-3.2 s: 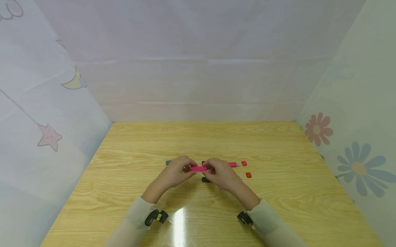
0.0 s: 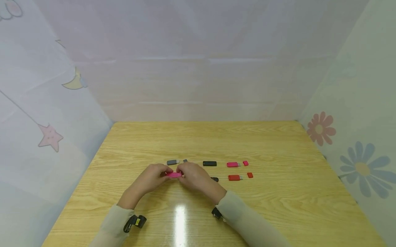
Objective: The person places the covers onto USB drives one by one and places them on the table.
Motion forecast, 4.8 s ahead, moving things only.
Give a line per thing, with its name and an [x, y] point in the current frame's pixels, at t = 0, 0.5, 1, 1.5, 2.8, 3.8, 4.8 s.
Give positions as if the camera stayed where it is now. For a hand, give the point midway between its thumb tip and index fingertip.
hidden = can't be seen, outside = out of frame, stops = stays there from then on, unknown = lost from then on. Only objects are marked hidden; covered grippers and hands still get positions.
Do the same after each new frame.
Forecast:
left hand: [176, 177] [173, 178] [173, 177] [174, 179] [174, 179] [174, 171] [176, 164]
right hand: [182, 177] [180, 178] [180, 179] [181, 180] [181, 180] [188, 168] [188, 163]

